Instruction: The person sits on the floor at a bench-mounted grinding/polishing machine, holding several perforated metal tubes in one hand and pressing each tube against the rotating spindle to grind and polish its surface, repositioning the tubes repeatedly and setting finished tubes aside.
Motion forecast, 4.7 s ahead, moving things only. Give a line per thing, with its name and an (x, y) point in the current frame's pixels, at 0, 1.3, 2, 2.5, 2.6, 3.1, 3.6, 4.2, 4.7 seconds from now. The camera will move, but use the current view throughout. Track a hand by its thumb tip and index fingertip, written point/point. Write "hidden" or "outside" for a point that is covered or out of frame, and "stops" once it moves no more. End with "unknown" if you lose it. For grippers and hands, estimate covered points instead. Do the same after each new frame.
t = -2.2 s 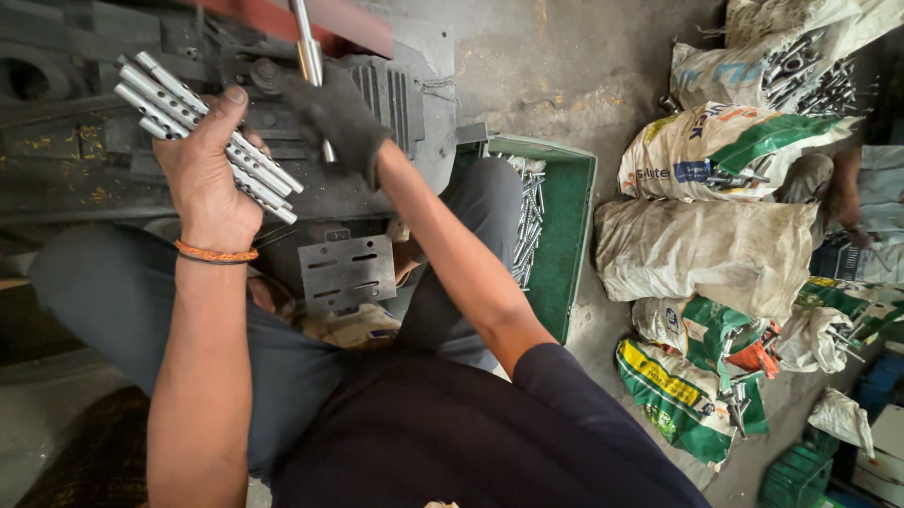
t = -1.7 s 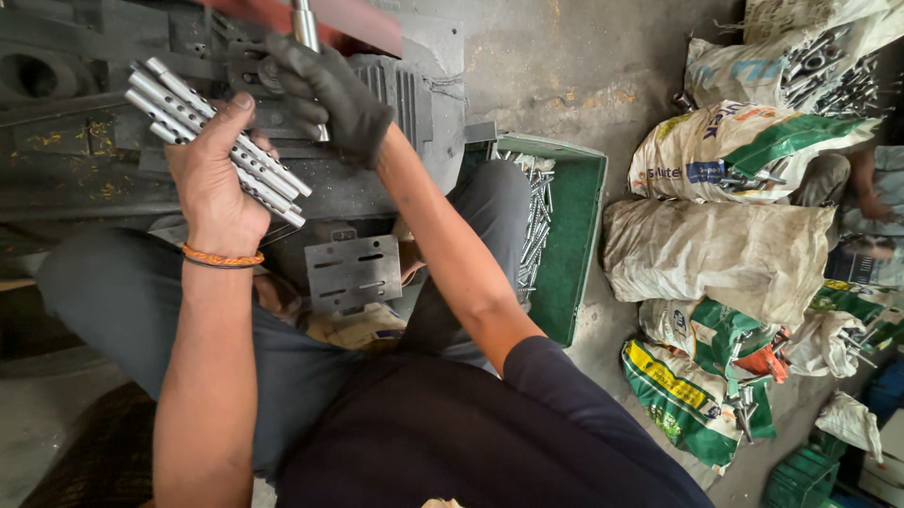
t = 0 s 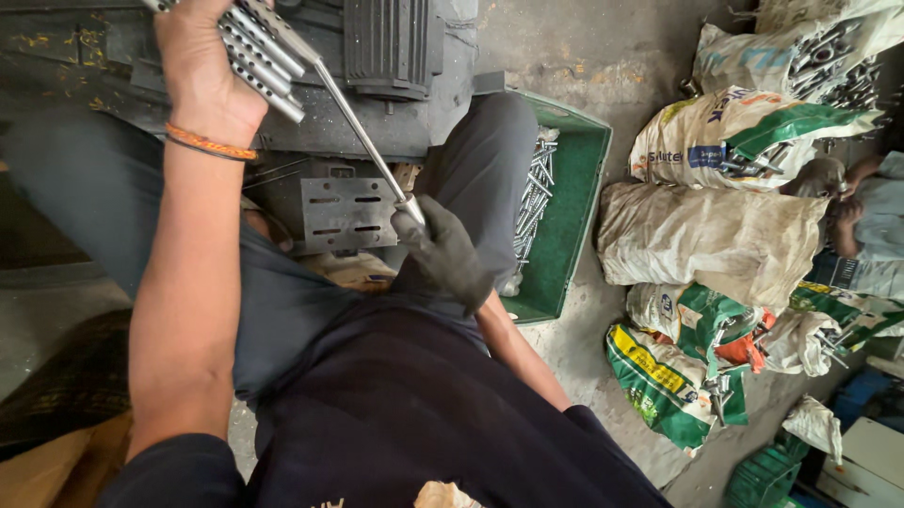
steel rod tool with thick handle: (403, 200) (346, 43) (339, 36) (332, 27) (331, 20) (333, 1) outside outside outside
right hand: (398, 220)/(404, 226) (321, 60)/(332, 62) (317, 58)/(321, 58) (307, 35)/(314, 50) (305, 32)/(311, 49) (304, 21)/(303, 31) (304, 3)/(313, 12) outside outside

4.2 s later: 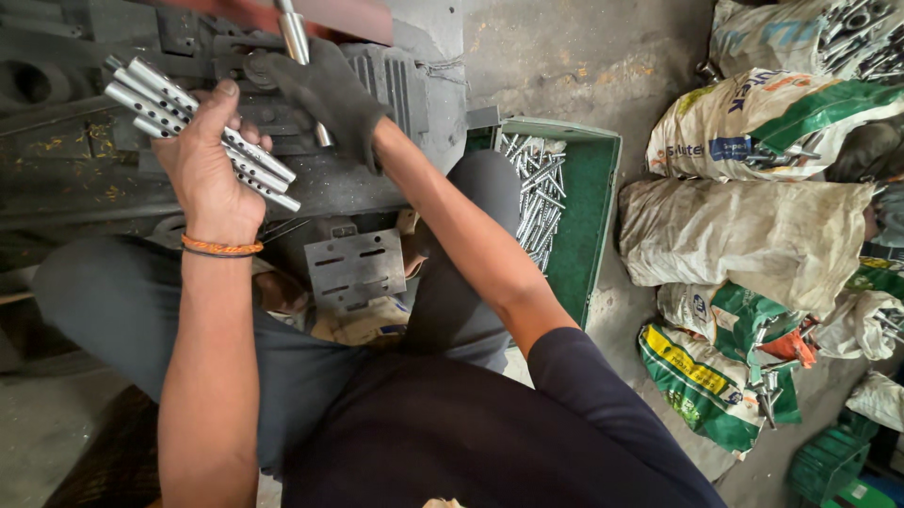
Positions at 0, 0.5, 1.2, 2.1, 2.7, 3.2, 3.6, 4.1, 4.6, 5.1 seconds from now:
bundle of perforated metal tubes: (199, 133) (207, 131) (206, 131) (206, 130) (187, 108) (284, 138) (237, 155) (211, 162) (279, 164) (181, 144)
steel rod tool with thick handle: (294, 40) (291, 27) (291, 24) (283, 61) (340, 129) (371, 180) (433, 249) (404, 279) (382, 244) (332, 127)
perforated metal tube: hidden hidden hidden (264, 8) (311, 46) (325, 115) (259, 136) (232, 141) (323, 143) (311, 46)
left hand: (231, 86)/(216, 111) (238, 86)/(219, 108) (240, 93)/(220, 110) (241, 95)/(218, 105) (236, 79)/(162, 74) (285, 133)/(289, 106) (236, 143)/(218, 129) (181, 109)/(182, 121) (330, 153)/(312, 145) (201, 83)/(191, 106)
right hand: (260, 58)/(281, 85) (260, 39)/(272, 75) (260, 46)/(269, 73) (254, 98)/(255, 99) (318, 154)/(330, 165) (357, 220)/(357, 207) (435, 278)/(431, 252) (418, 302)/(406, 309) (361, 260)/(367, 267) (303, 144)/(317, 149)

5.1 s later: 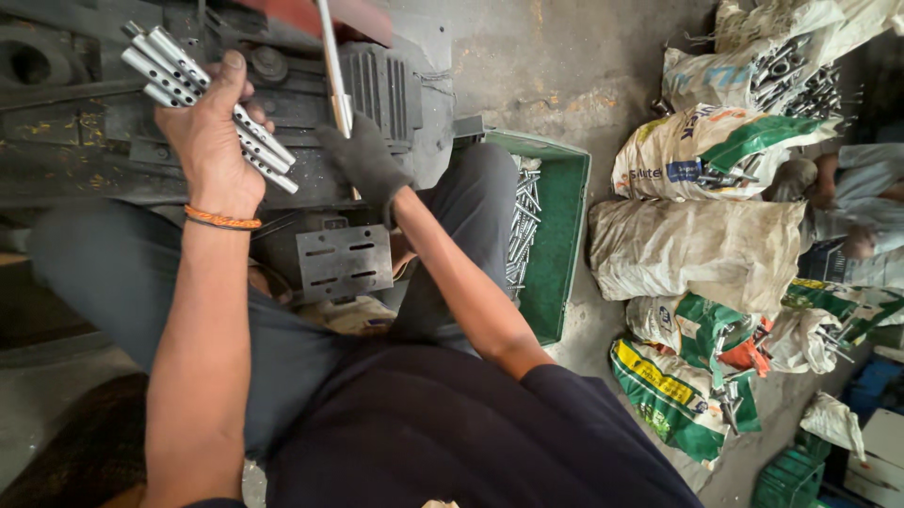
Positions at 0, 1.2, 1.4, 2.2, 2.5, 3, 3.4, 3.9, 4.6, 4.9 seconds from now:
bundle of perforated metal tubes: (209, 110) (213, 102) (215, 101) (221, 99) (222, 99) (223, 100) (221, 102) (247, 117) (248, 125) (245, 126)
steel rod tool with thick handle: (342, 113) (322, 67) (318, 47) (322, 18) (318, 18) (314, 18) (342, 64) (510, 235) (388, 256) (389, 254)
perforated metal tube: (329, 38) (314, 15) (311, 7) hidden hidden hidden (345, 18) hidden hidden hidden
right hand: (314, 126)/(326, 133) (296, 85)/(305, 93) (289, 61)/(302, 77) (296, 25)/(288, 43) (290, 33)/(292, 51) (283, 31)/(288, 54) (317, 72)/(327, 104) (523, 202)/(525, 225) (390, 275)/(389, 286) (397, 275)/(392, 284)

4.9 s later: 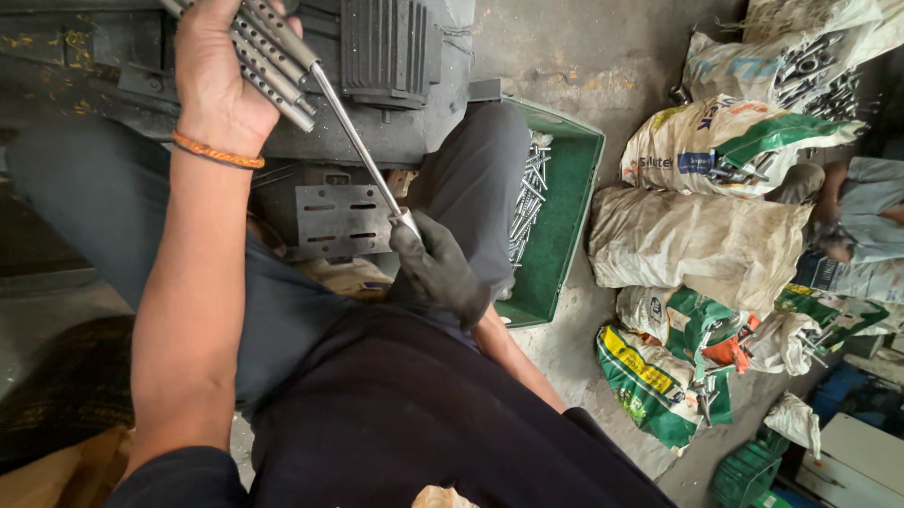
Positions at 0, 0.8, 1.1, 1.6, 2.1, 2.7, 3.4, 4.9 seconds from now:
bundle of perforated metal tubes: (251, 54) (235, 26) (222, 14) (243, 21) (247, 16) (240, 16) (241, 23) (257, 30)
steel rod tool with thick handle: (397, 212) (362, 75) (349, 46) (344, 47) (340, 45) (341, 33) (340, 15) outside
perforated metal tube: (280, 28) outside outside outside outside outside outside hidden
left hand: outside outside outside outside outside outside outside outside/(276, 7)
right hand: (404, 234)/(396, 243) (338, 93)/(345, 100) (324, 62)/(334, 69) (322, 66)/(330, 69) (319, 61)/(326, 59) (321, 53)/(331, 63) (315, 36)/(326, 42) outside

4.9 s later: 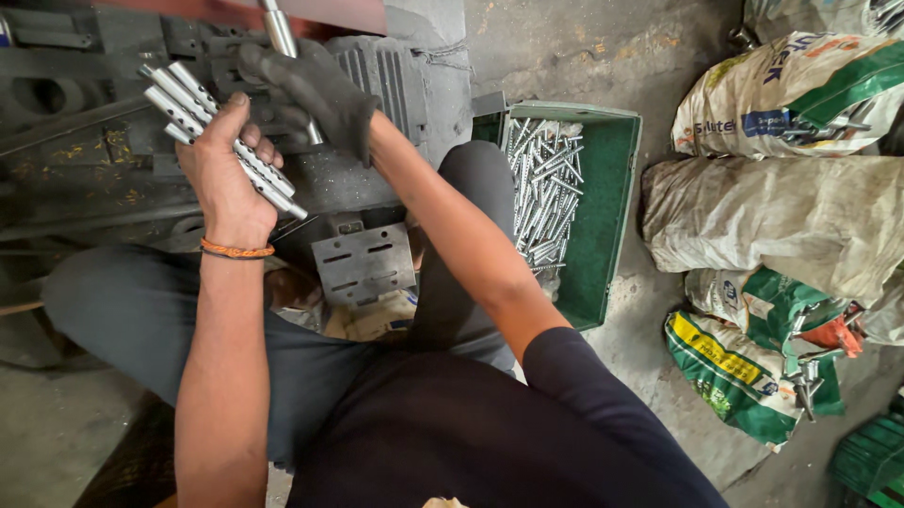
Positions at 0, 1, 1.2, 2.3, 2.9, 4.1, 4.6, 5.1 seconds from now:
bundle of perforated metal tubes: (223, 140) (225, 143) (225, 143) (213, 138) (221, 99) (241, 201) (287, 182) (209, 160)
steel rod tool with thick handle: (281, 35) (292, 30) (292, 30) (324, 96) (345, 138) (421, 281) (376, 216) (320, 130)
perforated metal tube: hidden hidden hidden (291, 28) (288, 72) (242, 146) (326, 109) (287, 34)
left hand: (240, 98)/(237, 111) (242, 102)/(239, 117) (242, 102)/(238, 120) (233, 99)/(226, 110) (241, 107)/(224, 89) (178, 129)/(222, 153) (321, 154)/(321, 154) (224, 107)/(225, 116)
right hand: (247, 53)/(266, 81) (264, 46)/(266, 72) (265, 51)/(266, 72) (306, 142)/(313, 149) (331, 174)/(325, 166) (420, 299)/(416, 305) (355, 239)/(354, 242) (293, 149)/(305, 154)

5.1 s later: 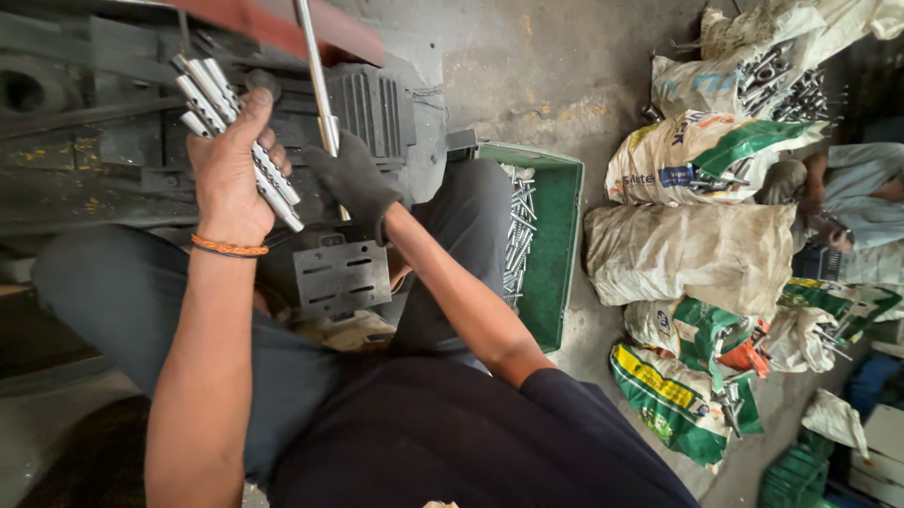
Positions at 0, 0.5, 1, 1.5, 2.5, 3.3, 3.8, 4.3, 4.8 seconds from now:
bundle of perforated metal tubes: (237, 141) (226, 135) (233, 133) (245, 133) (247, 140) (251, 135) (252, 147) (251, 150) (272, 137)
steel rod tool with thick handle: (329, 134) (321, 100) (321, 54) (322, 51) (308, 48) (475, 138) (502, 290) (397, 278) (383, 249)
perforated metal tube: (312, 49) (309, 34) (314, 19) hidden hidden (525, 78) hidden hidden hidden
perforated metal tube: hidden hidden hidden hidden hidden hidden hidden (265, 131) (303, 122)
left hand: (263, 95)/(256, 105) (248, 85)/(241, 103) (255, 87)/(249, 104) (270, 91)/(259, 113) (269, 99)/(257, 118) (244, 86)/(258, 111) (231, 91)/(241, 104) (226, 89)/(237, 110) (301, 102)/(295, 104)
right hand: (303, 148)/(311, 154) (294, 118)/(305, 124) (292, 68)/(310, 93) (294, 60)/(312, 92) (284, 64)/(279, 84) (442, 139)/(449, 169) (501, 260)/(500, 281) (396, 300)/(394, 302) (371, 272)/(373, 271)

